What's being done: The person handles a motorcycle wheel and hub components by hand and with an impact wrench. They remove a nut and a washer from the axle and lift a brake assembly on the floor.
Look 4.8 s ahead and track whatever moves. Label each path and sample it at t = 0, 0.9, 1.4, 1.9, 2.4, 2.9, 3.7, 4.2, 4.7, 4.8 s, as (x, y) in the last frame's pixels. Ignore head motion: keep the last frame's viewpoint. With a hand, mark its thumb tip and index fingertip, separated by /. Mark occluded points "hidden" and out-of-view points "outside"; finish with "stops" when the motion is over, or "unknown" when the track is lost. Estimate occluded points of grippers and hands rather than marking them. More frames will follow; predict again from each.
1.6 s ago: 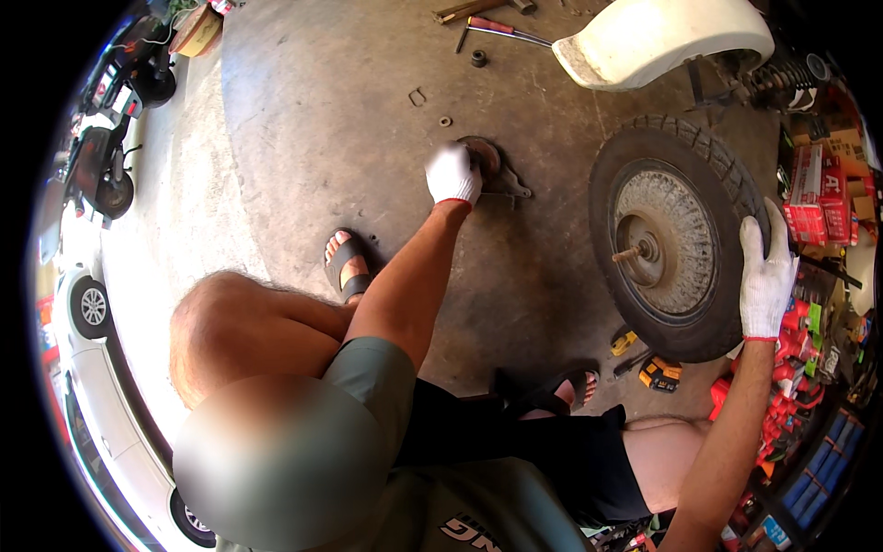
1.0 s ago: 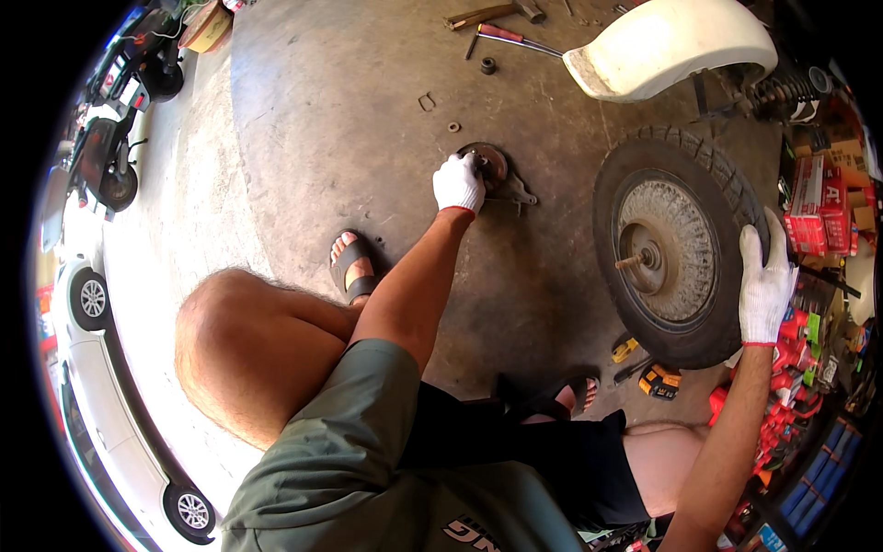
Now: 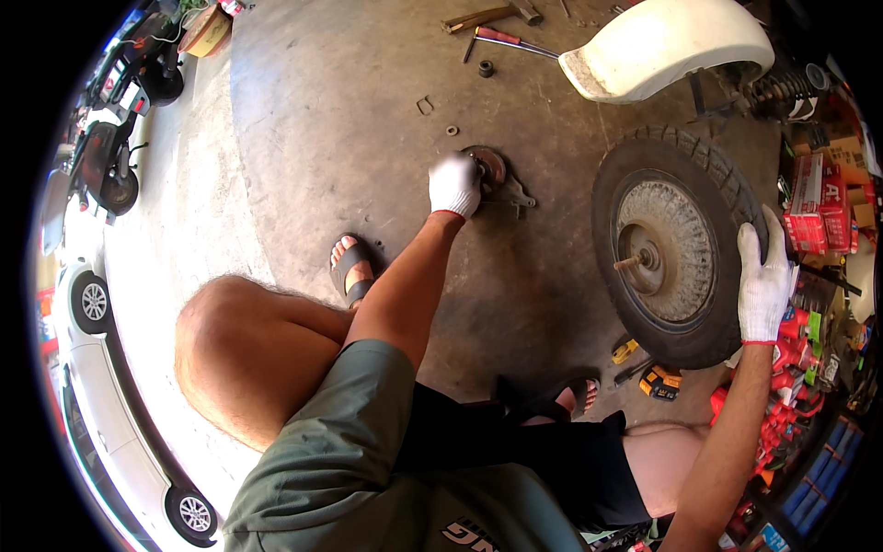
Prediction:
left hand: (473, 173)/(473, 172) (460, 180)/(457, 176) (613, 247)/(613, 231) (644, 267)/(633, 240) (647, 263)/(631, 241) (655, 272)/(618, 201) (642, 276)/(615, 214) (622, 245)/(611, 266) stops

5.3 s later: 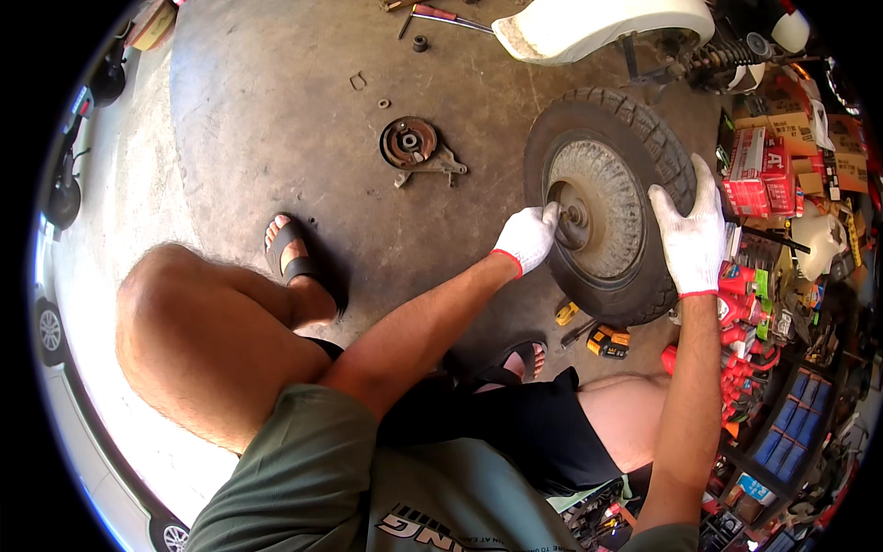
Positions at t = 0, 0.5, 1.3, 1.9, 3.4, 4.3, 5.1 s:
left hand: (557, 204)/(547, 226) (560, 203)/(551, 228) (557, 201)/(551, 227) (565, 209)/(548, 217) (548, 229)/(560, 224) (559, 215)/(549, 206) (559, 215)/(553, 205)

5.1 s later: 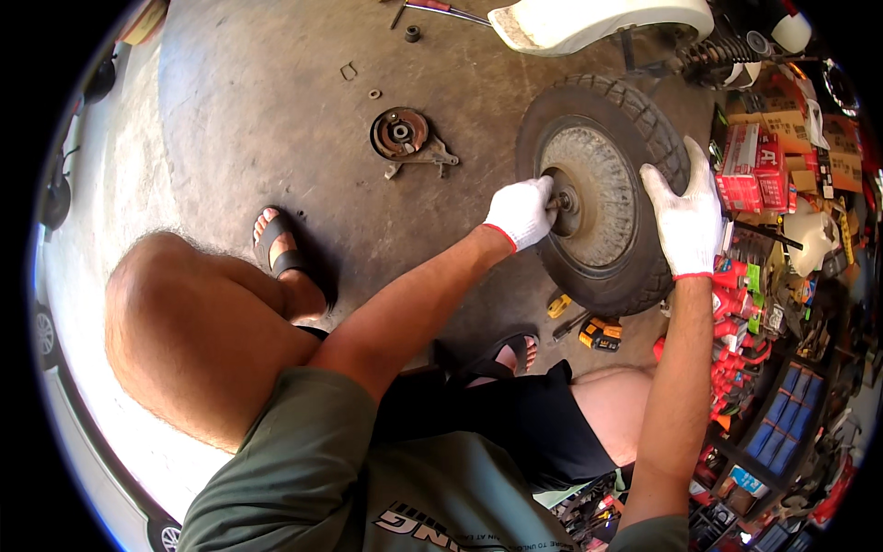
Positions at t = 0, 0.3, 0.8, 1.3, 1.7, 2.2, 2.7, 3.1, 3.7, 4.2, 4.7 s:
left hand: (551, 208)/(545, 197) (555, 190)/(561, 211) (558, 193)/(563, 201) (556, 208)/(561, 204) (553, 209)/(559, 195) (556, 203)/(563, 211) (544, 187)/(554, 201) (566, 207)/(550, 195) (560, 208)/(543, 210) stops

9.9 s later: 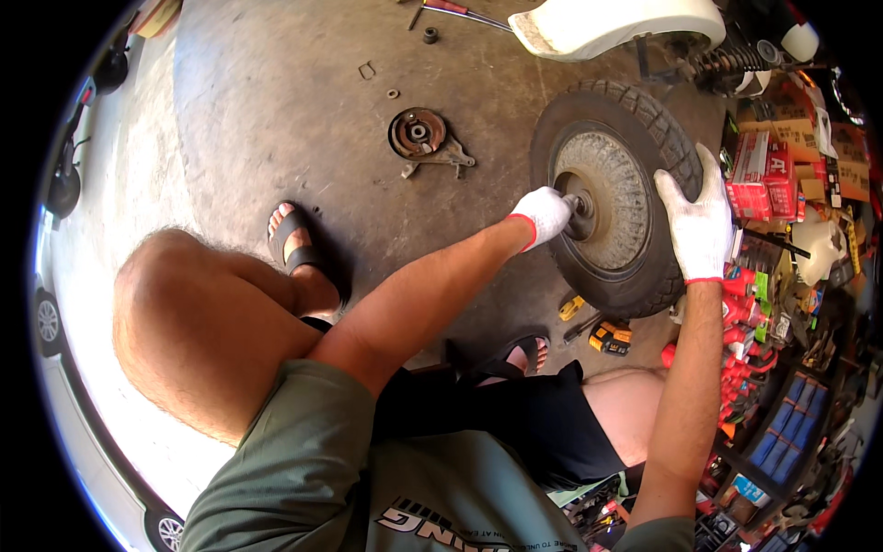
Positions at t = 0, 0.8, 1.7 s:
motorcycle wheel with black tire: (614, 199) (630, 212) (510, 209)
left hand: (577, 201)/(564, 220) (615, 139)/(603, 124) (459, 116)/(453, 113)
right hand: (665, 176)/(704, 149) (657, 173)/(702, 155) (645, 220)/(643, 208)

